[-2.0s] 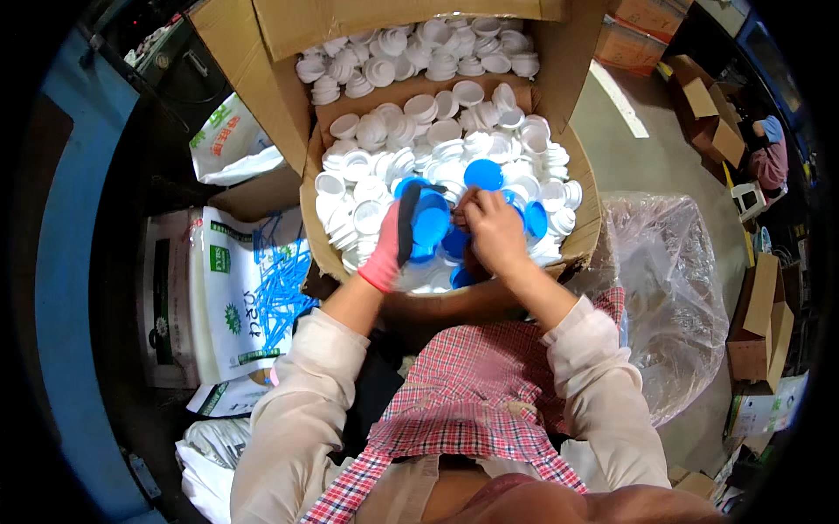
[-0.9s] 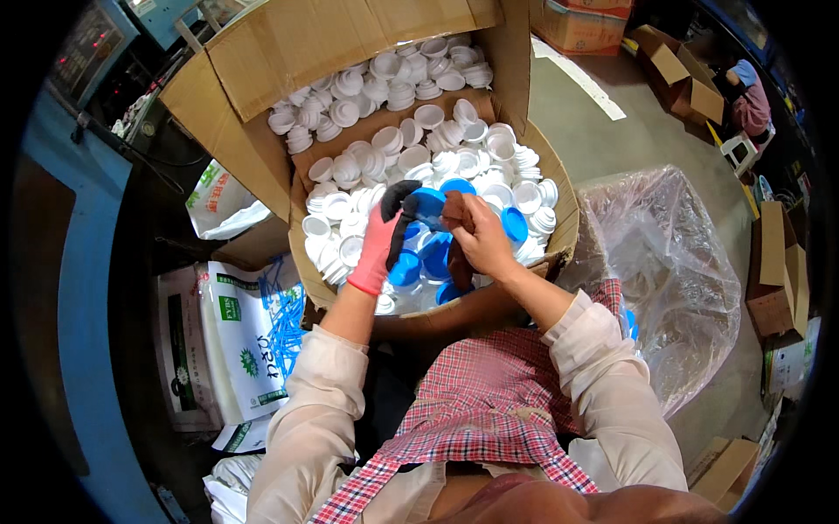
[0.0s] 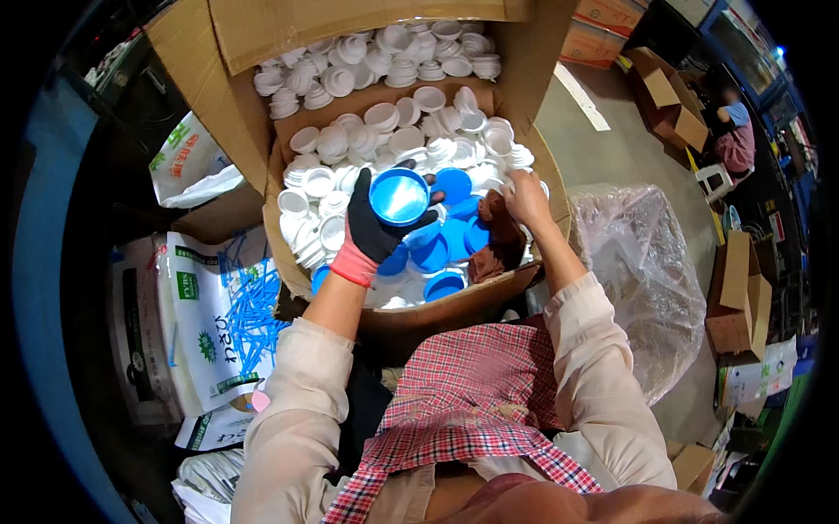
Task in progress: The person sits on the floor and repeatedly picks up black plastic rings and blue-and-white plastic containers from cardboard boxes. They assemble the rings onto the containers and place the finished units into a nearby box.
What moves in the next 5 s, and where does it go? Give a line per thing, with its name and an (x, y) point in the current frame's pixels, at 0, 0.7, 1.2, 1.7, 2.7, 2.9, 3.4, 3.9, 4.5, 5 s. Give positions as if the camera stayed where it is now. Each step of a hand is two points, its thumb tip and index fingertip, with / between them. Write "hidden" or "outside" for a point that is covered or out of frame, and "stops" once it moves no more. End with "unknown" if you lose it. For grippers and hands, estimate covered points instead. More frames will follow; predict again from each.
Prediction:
blue plastic lid: (399, 196) (416, 205) (442, 209) (449, 216) (448, 217) (445, 218) (447, 216) (446, 217) (440, 221) (441, 221)
white ribbed plastic cap: (515, 181) (472, 199) (472, 207) (451, 222) stops
left hand: (360, 170)/(412, 165) (377, 174)/(438, 175) (442, 219)/(443, 185) (457, 244)/(443, 191) (458, 246)/(439, 192) (457, 245)/(439, 192) (458, 246)/(438, 190) (451, 233)/(439, 192) (441, 218)/(444, 200) (452, 237)/(442, 198)
right hand: (497, 194)/(503, 184) (490, 217)/(493, 190) (472, 245)/(469, 200) (458, 252)/(458, 203) (454, 253)/(459, 204) unknown

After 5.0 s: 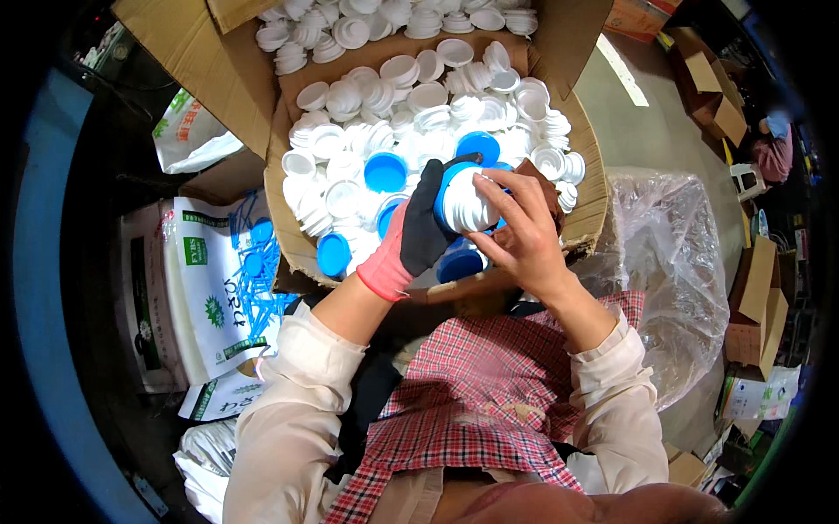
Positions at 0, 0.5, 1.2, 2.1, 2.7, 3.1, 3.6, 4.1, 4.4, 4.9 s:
blue plastic lid: (460, 196) (484, 198) (480, 168) (513, 177) hidden hidden hidden hidden hidden hidden
white ribbed plastic cap: (471, 200) (491, 205) (479, 181) (513, 187) hidden hidden hidden hidden hidden hidden
blue plastic lid: hidden hidden hidden hidden (437, 211) (440, 204) (420, 170) (428, 170) (430, 171) (442, 184)
white ribbed plastic cap: hidden hidden hidden hidden hidden (541, 153) (488, 139) (520, 204) (526, 178) (475, 192)
left hand: (473, 214)/(464, 166) (491, 222)/(483, 170) (472, 192)/(461, 158) (477, 230)/(466, 180) (431, 235)/(443, 186) (431, 217)/(442, 181) (388, 160)/(431, 147) (393, 176)/(433, 128) (381, 134)/(445, 134) (440, 185)/(463, 147)
right hand: (480, 233)/(480, 183) (506, 169)/(497, 171) (494, 180)/(492, 145) (515, 181)/(516, 160) (629, 200)/(632, 197) (539, 152)/(535, 146) (511, 140)/(522, 145) (560, 190)/(526, 157) (535, 219)/(533, 142) (469, 231)/(491, 164)

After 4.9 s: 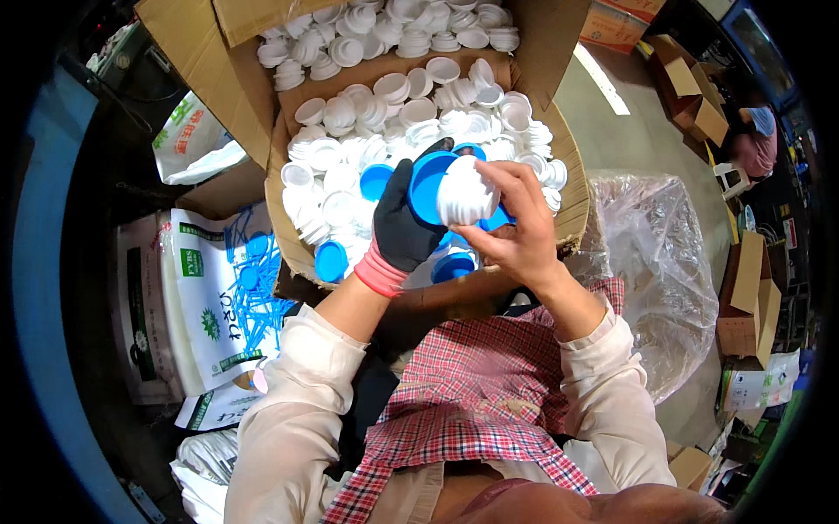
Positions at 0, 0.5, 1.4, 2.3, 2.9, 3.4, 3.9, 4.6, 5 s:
blue plastic lid: (437, 187) (442, 188) (465, 174) hidden hidden hidden hidden hidden hidden
blue plastic lid: hidden hidden hidden (445, 233) (407, 183) (428, 183) (466, 186) (461, 189) (479, 197)
white ribbed plastic cap: hidden hidden hidden hidden hidden (512, 182) (482, 194) (470, 195) (485, 203)
left hand: (435, 187)/(454, 154) (450, 214)/(430, 159) (460, 189)/(459, 176) (437, 228)/(429, 194) (377, 156)/(422, 150) (387, 149)/(441, 144) (470, 192)/(468, 152) (473, 214)/(456, 156) (493, 219)/(481, 168)
right hand: (462, 228)/(480, 166) (445, 230)/(466, 174) (474, 167)/(467, 156) (611, 239)/(613, 239) (555, 196)/(557, 185) (515, 206)/(517, 155) (471, 224)/(494, 170) (465, 225)/(481, 168) (513, 154)/(493, 182)

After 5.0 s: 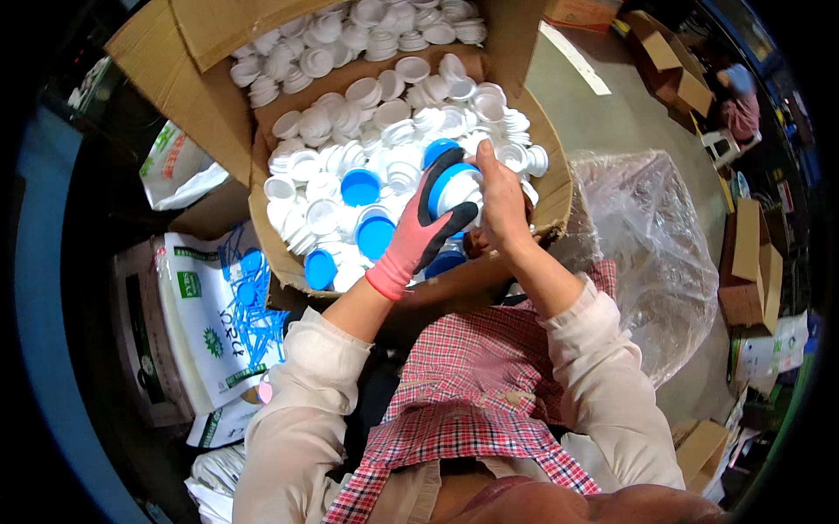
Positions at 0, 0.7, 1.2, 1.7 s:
blue plastic lid: (451, 191) (602, 137) hidden hidden
white ribbed plastic cap: (460, 196) (596, 144) hidden hidden
blue plastic lid: (376, 237) (376, 237) (376, 237) (351, 185)
left hand: (468, 212)/(453, 162) (384, 206)/(374, 186) (373, 229)/(368, 206) (307, 161)/(354, 148)
right hand: (482, 145)/(467, 174) (578, 139)/(604, 137) (591, 214)/(598, 214) (419, 254)/(412, 239)

